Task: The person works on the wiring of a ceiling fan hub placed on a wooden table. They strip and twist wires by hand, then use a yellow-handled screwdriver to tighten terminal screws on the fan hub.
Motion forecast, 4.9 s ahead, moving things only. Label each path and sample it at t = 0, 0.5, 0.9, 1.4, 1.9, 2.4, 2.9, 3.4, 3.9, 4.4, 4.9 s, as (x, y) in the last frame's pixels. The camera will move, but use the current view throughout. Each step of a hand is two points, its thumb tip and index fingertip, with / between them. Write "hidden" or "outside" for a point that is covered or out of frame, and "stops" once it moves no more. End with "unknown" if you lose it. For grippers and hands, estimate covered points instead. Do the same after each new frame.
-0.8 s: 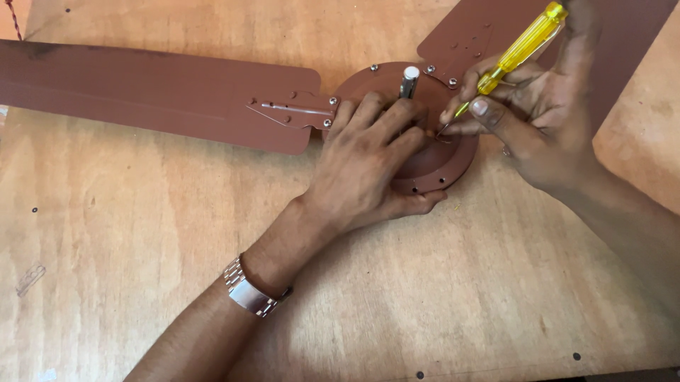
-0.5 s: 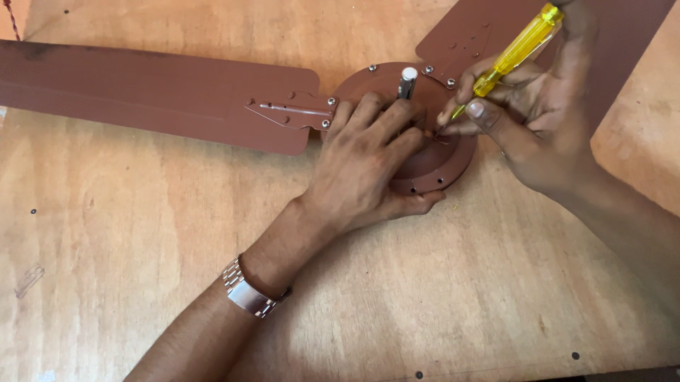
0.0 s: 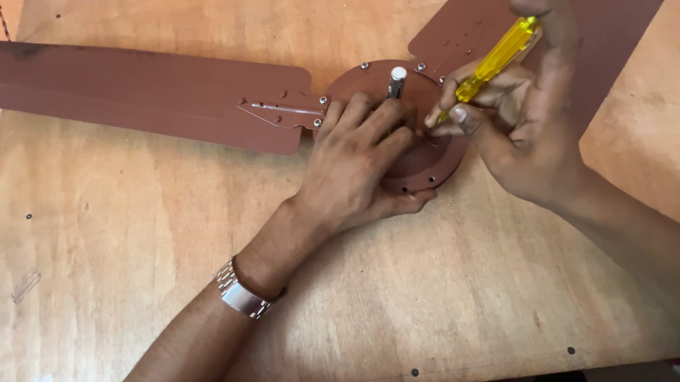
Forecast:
yellow-handled screwdriver: (483, 72) (466, 98) (460, 117) (503, 58) (497, 64) (490, 70) (488, 72) (475, 79) (469, 65) (503, 65) (481, 77)
left hand: (427, 199)/(410, 140) (426, 200)/(407, 140) (426, 199)/(410, 139) (423, 202)/(410, 136) (431, 197)/(420, 118) (427, 204)/(415, 121) (424, 203)/(414, 124) (435, 197)/(410, 129) (428, 194)/(411, 130) (426, 195)/(410, 134) (423, 197)/(412, 136)
right hand: (457, 106)/(521, 11) (457, 117)/(485, 52) (448, 123)/(460, 92) (477, 100)/outside (463, 105)/outside (458, 107)/outside (454, 107)/outside (454, 113)/(507, 9) (454, 107)/outside (466, 103)/outside (448, 111)/(523, 4)

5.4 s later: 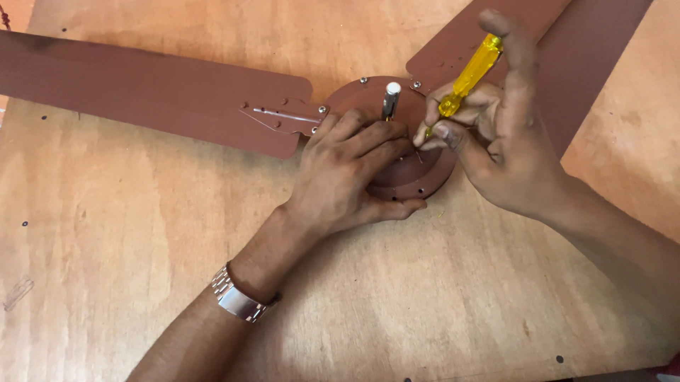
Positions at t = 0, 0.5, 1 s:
yellow-handled screwdriver: (460, 90) (463, 103) (469, 125)
left hand: (419, 209)/(407, 145) (414, 203)/(400, 145) (373, 164)/(398, 139)
right hand: (442, 120)/(486, 21) (452, 145)/(476, 46) (453, 143)/(484, 99)

